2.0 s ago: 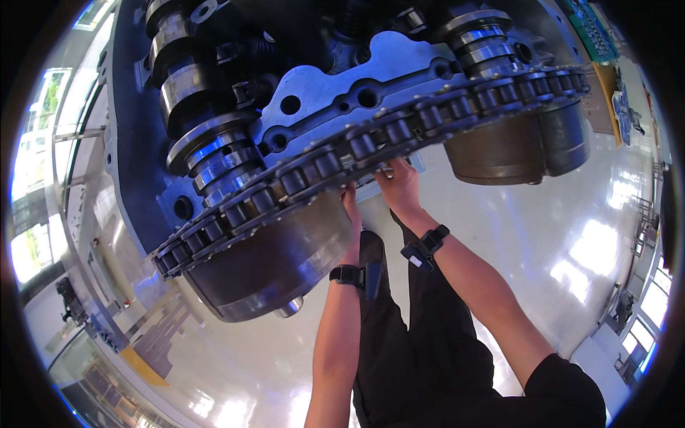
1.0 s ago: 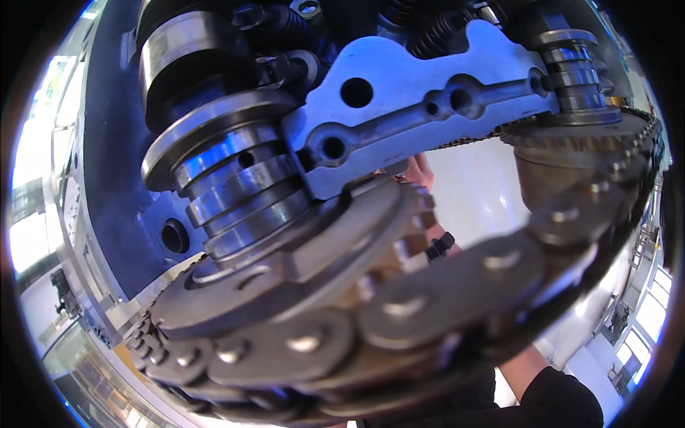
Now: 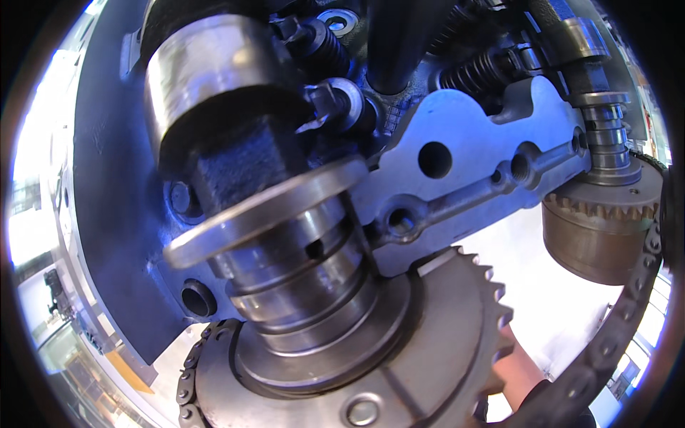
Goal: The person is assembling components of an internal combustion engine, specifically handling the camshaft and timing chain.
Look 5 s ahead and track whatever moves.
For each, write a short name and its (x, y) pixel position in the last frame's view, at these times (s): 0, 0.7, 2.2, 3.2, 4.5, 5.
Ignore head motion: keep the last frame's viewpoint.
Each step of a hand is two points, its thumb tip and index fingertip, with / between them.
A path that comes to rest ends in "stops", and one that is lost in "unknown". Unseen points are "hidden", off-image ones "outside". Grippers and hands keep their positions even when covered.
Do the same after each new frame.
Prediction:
left hand: (362, 181)/(364, 175) (361, 191)/(363, 186) (357, 191)/(356, 186) (345, 201)/(343, 194) (293, 289)/(348, 220) (282, 269)/(318, 204)
right hand: (396, 174)/(404, 175) (394, 193)/(398, 190) (386, 185)/(388, 179) (394, 213)/(393, 197) (563, 189)/(505, 152) (555, 163)/(484, 153)

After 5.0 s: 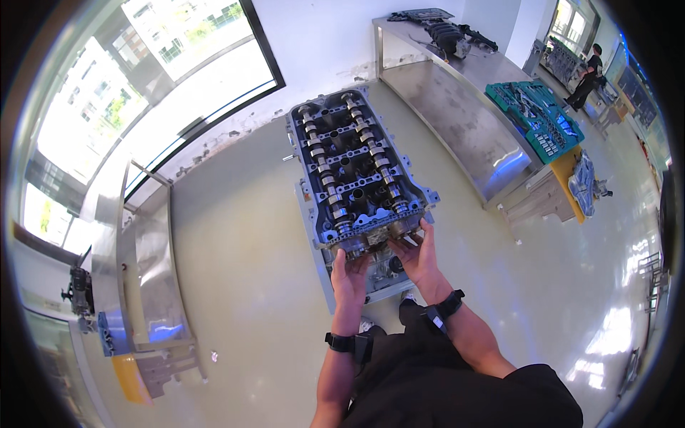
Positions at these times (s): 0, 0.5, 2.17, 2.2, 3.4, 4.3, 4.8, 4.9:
left hand: (339, 253)/(349, 247) (339, 255)/(346, 249) (343, 250)/(355, 247) (343, 250)/(355, 247) (392, 267)/(389, 263) (380, 261)/(373, 258) (373, 259)/(368, 259) (373, 262)/(367, 262)
right hand: (424, 222)/(406, 228) (425, 223)/(404, 231) (428, 218)/(408, 224) (428, 218)/(408, 225) (447, 280)/(444, 282) (462, 296)/(460, 298) stops

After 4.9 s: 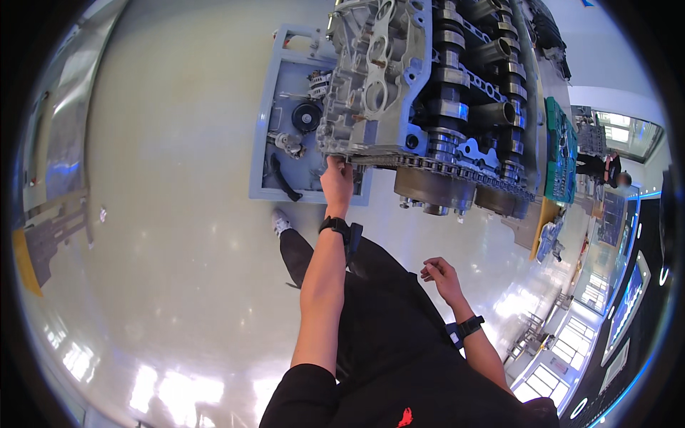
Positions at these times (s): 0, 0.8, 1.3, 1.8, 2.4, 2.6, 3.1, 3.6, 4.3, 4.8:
left hand: (349, 167)/(341, 162) (323, 190)/(326, 190) (250, 285)/(253, 283) (260, 254)/(265, 249) (270, 248)/(274, 243) (271, 249)/(274, 243) (379, 195)/(363, 167) (399, 169)/(360, 158) (351, 186)/(345, 152) (381, 199)/(381, 158)
right hand: (431, 267)/(426, 266) (502, 217)/(475, 200) (520, 205)/(478, 185) (514, 197)/(475, 180) (507, 207)/(468, 193) (511, 206)/(468, 191) (497, 200)/(459, 187) (471, 222)/(458, 216) (443, 243)/(436, 241) (442, 266)/(436, 265)

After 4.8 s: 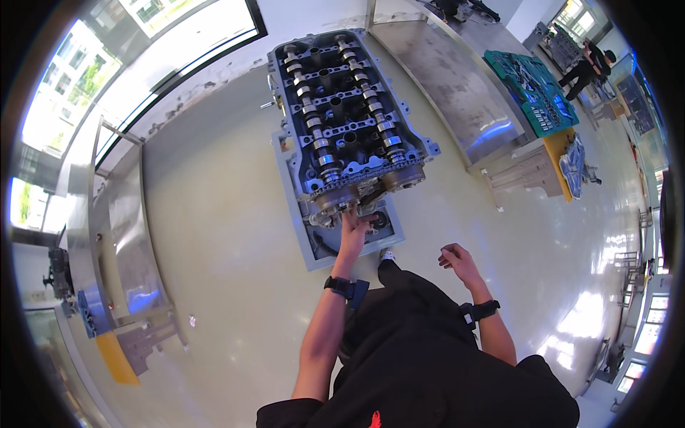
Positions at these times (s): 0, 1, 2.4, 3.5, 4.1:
left hand: (365, 226)/(353, 200) (365, 228)/(353, 205) (354, 235)/(339, 214) (367, 249)/(371, 253) (459, 182)/(458, 186)
right hand: (445, 251)/(443, 253) (439, 249)/(440, 243) (429, 234)/(428, 230) (475, 311)/(470, 308) (514, 246)/(506, 255)

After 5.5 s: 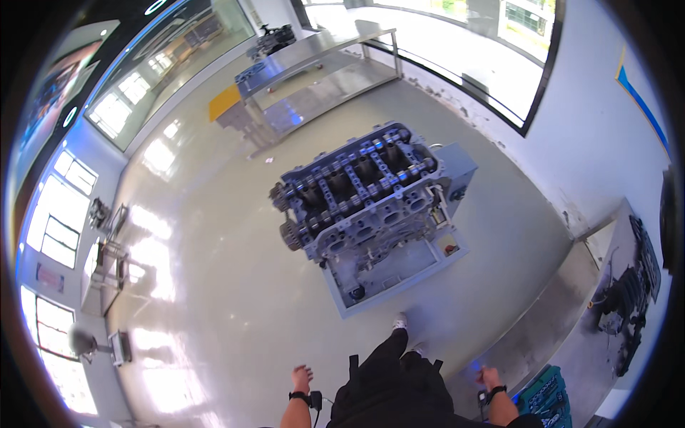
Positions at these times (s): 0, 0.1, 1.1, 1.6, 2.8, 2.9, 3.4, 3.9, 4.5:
left hand: (308, 369)/(309, 365) (301, 389)/(302, 387) (259, 327)/(263, 325) (271, 325)/(276, 324) (328, 329)/(336, 340) (332, 331)/(340, 342) (389, 297)/(392, 294) (461, 247)/(461, 249) (567, 245)/(565, 248)
right hand: (484, 365)/(478, 373) (489, 352)/(483, 359) (310, 268)/(315, 261) (322, 252)/(320, 247) (474, 353)/(463, 354) (475, 352)/(468, 349) (498, 348)/(496, 344) (529, 346)/(517, 349) (528, 348)/(522, 343)

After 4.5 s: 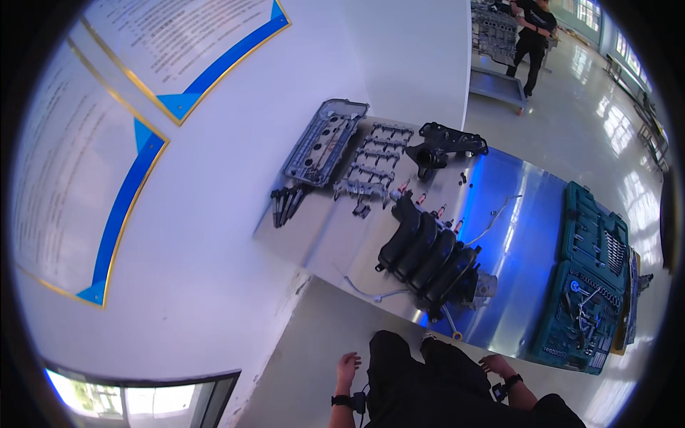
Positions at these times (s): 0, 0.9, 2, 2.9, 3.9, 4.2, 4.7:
silver camshaft bearing cap: (392, 129) (398, 133) (381, 116) (357, 217) (397, 249) (392, 256) (406, 341)
left hand: (354, 358)/(357, 354) (378, 135)/(381, 135) (367, 123)/(364, 117) (348, 220)/(351, 211) (378, 148)/(379, 142) (365, 140)/(365, 135) (426, 218)/(430, 209)
right hand: (485, 359)/(480, 365) (381, 415)/(381, 413) (373, 386)/(374, 385) (368, 251)/(376, 242) (396, 301)/(407, 297) (391, 291)/(401, 289) (395, 355)/(404, 357)

